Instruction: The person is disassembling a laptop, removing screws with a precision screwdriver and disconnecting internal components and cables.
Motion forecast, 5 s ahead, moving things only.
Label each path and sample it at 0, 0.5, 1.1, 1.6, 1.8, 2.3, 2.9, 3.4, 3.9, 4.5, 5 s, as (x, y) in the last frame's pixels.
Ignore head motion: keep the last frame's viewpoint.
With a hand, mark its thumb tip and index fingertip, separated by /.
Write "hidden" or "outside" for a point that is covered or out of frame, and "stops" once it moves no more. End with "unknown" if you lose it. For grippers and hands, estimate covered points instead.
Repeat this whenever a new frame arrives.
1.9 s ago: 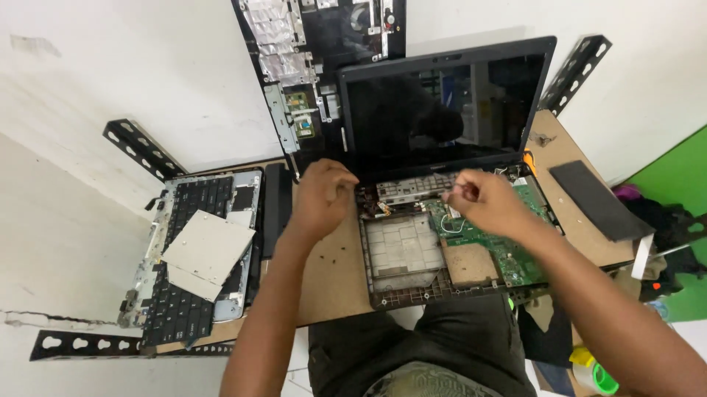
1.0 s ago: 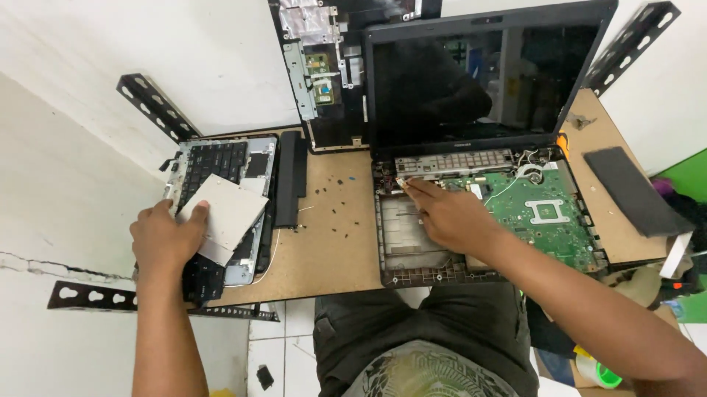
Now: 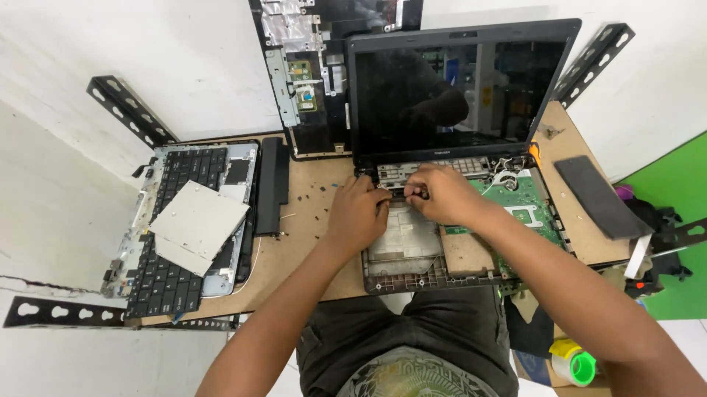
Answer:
red-handled precision screwdriver: (418, 191) (419, 193) (418, 196) (421, 198) (423, 200) (423, 205) (428, 206) (428, 211) (428, 212) (411, 212) (420, 208)
left hand: (384, 203)/(388, 200) (385, 203)/(387, 201) (382, 197)/(381, 200) (376, 192)/(376, 191) (373, 196)/(380, 188) (369, 205)/(383, 191) (371, 203)/(393, 193) (373, 207)/(397, 193) (375, 200)/(395, 193) (376, 209)/(396, 197) (375, 206)/(397, 194)
right hand: (412, 199)/(411, 196) (411, 193)/(408, 194) (412, 198)/(405, 195) (412, 196)/(400, 188) (410, 198)/(404, 189) (420, 202)/(404, 194) (428, 204)/(409, 196) (437, 205)/(413, 197) (432, 206)/(410, 195) (415, 206)/(406, 190) (412, 202)/(408, 191)

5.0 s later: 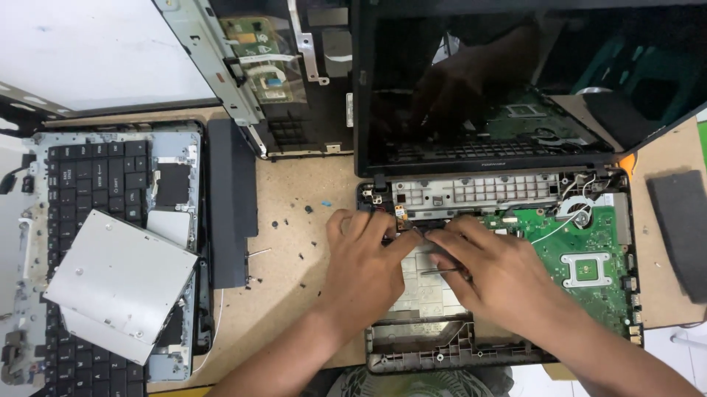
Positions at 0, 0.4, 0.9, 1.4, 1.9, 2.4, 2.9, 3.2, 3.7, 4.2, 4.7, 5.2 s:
silver optical disc drive: (119, 283) (119, 283) (119, 283) (119, 283) (119, 283) (119, 283) (119, 283) (119, 283) (119, 283) (128, 272) (125, 278) (142, 298)
red-handled precision screwdriver: (451, 269) (440, 266) (446, 248) (452, 244) (491, 223) (467, 222) (500, 233) (523, 240) (566, 254) (428, 335) (291, 368) (199, 323)
left hand: (382, 249)/(417, 238) (386, 260)/(412, 240) (407, 236)/(414, 240) (412, 235)/(414, 238) (408, 240)/(421, 241) (408, 241)/(421, 242) (389, 247)/(403, 241) (241, 259)/(265, 262) (109, 305)/(24, 275) (64, 265)/(16, 265) (72, 291)/(30, 282) (124, 340)/(70, 311)
right hand: (439, 257)/(434, 234) (442, 262)/(433, 233) (439, 251)/(429, 231) (439, 251)/(430, 232) (476, 226)/(466, 214) (454, 239)/(457, 229) (444, 239)/(456, 239) (439, 233)/(450, 236) (528, 274)/(520, 259) (408, 354)/(406, 344) (289, 389)/(282, 370) (185, 357)/(204, 327)

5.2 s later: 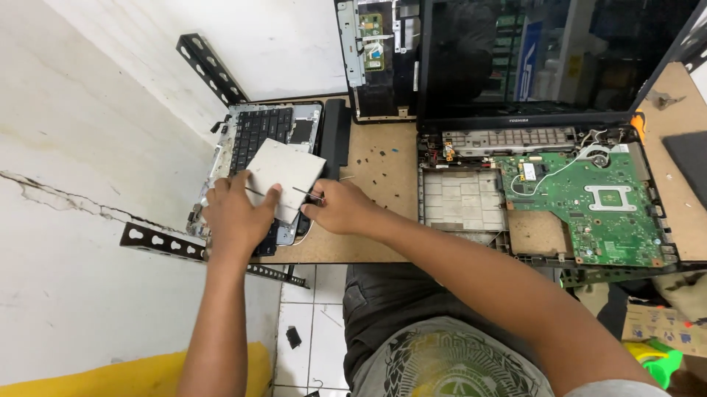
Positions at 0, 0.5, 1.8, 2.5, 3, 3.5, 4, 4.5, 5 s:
silver optical disc drive: (283, 179) (306, 168) (360, 191) (410, 172) (450, 169) (442, 178) (417, 167) (420, 169) (418, 175)
red-handled precision screwdriver: (314, 196) (343, 168) (423, 169) (453, 211) (513, 193) (578, 190) (626, 187) (628, 201) (628, 201)
dark gray foam pad: (690, 168) (690, 168) (690, 168) (690, 168) (690, 168) (690, 168) (690, 168) (703, 162) (701, 141)
left hand: (274, 190)/(247, 175) (289, 202)/(278, 181) (347, 193)/(342, 171) (394, 190)/(382, 136) (412, 163)/(371, 118) (413, 162)/(433, 155) (391, 153)/(398, 146) (391, 157)/(402, 147) (385, 166)/(400, 150)
right hand: (303, 212)/(313, 206) (327, 178)/(330, 181) (427, 177)/(408, 175) (417, 198)/(420, 163) (496, 171)/(474, 179) (477, 183)/(467, 177) (612, 182)/(617, 175) (700, 184)/outside outside

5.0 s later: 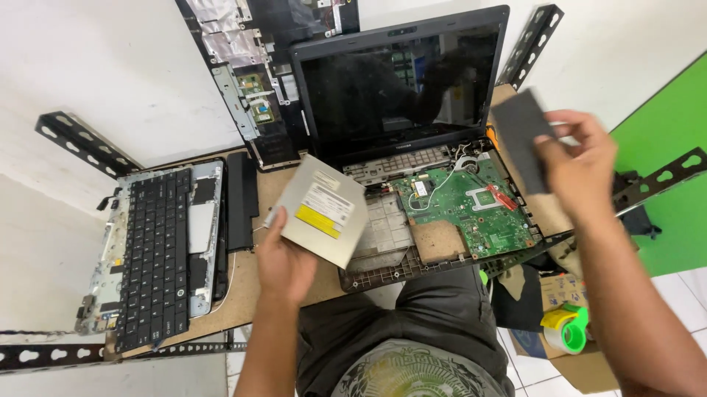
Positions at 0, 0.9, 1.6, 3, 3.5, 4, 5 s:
silver optical disc drive: (320, 211) (431, 253) (393, 251) (355, 250) stops
dark gray foam pad: (528, 141) (403, 241) (442, 207) (509, 163) stops
left hand: (284, 209)/(299, 190) (392, 229)/(413, 218) (376, 210)/(378, 213) (337, 189)/(346, 184) (332, 195)/(338, 196) (341, 194)/(345, 196) (351, 190)/(354, 193)
right hand: (542, 139)/(549, 118) (412, 282)/(399, 243) (452, 200)/(430, 193) (374, 198)/(359, 186) (366, 200)/(360, 193) (374, 189)/(372, 192) (372, 183)/(371, 189)

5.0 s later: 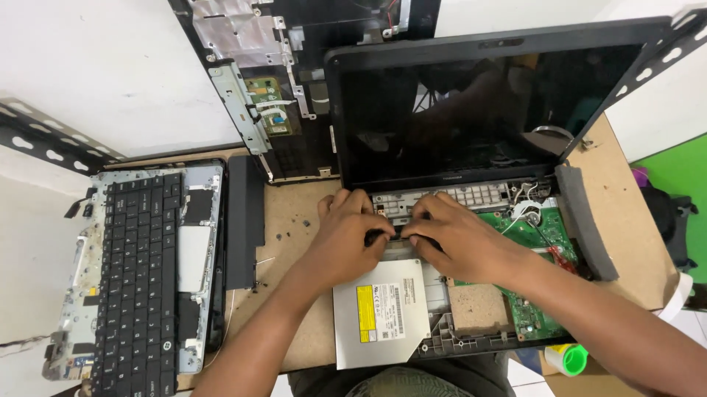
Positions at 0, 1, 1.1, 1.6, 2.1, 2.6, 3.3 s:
left hand: (384, 238)/(386, 242) (391, 241)/(392, 243) (390, 241)/(391, 242) (393, 235)/(397, 234) (427, 258)/(432, 254) (506, 235)/(501, 233) (508, 228)/(524, 227)
right hand: (413, 238)/(409, 240) (414, 242)/(411, 240) (413, 240)/(412, 240) (514, 214)/(503, 203) (529, 223)/(518, 218) (545, 225)/(536, 221) (541, 227)/(531, 204)

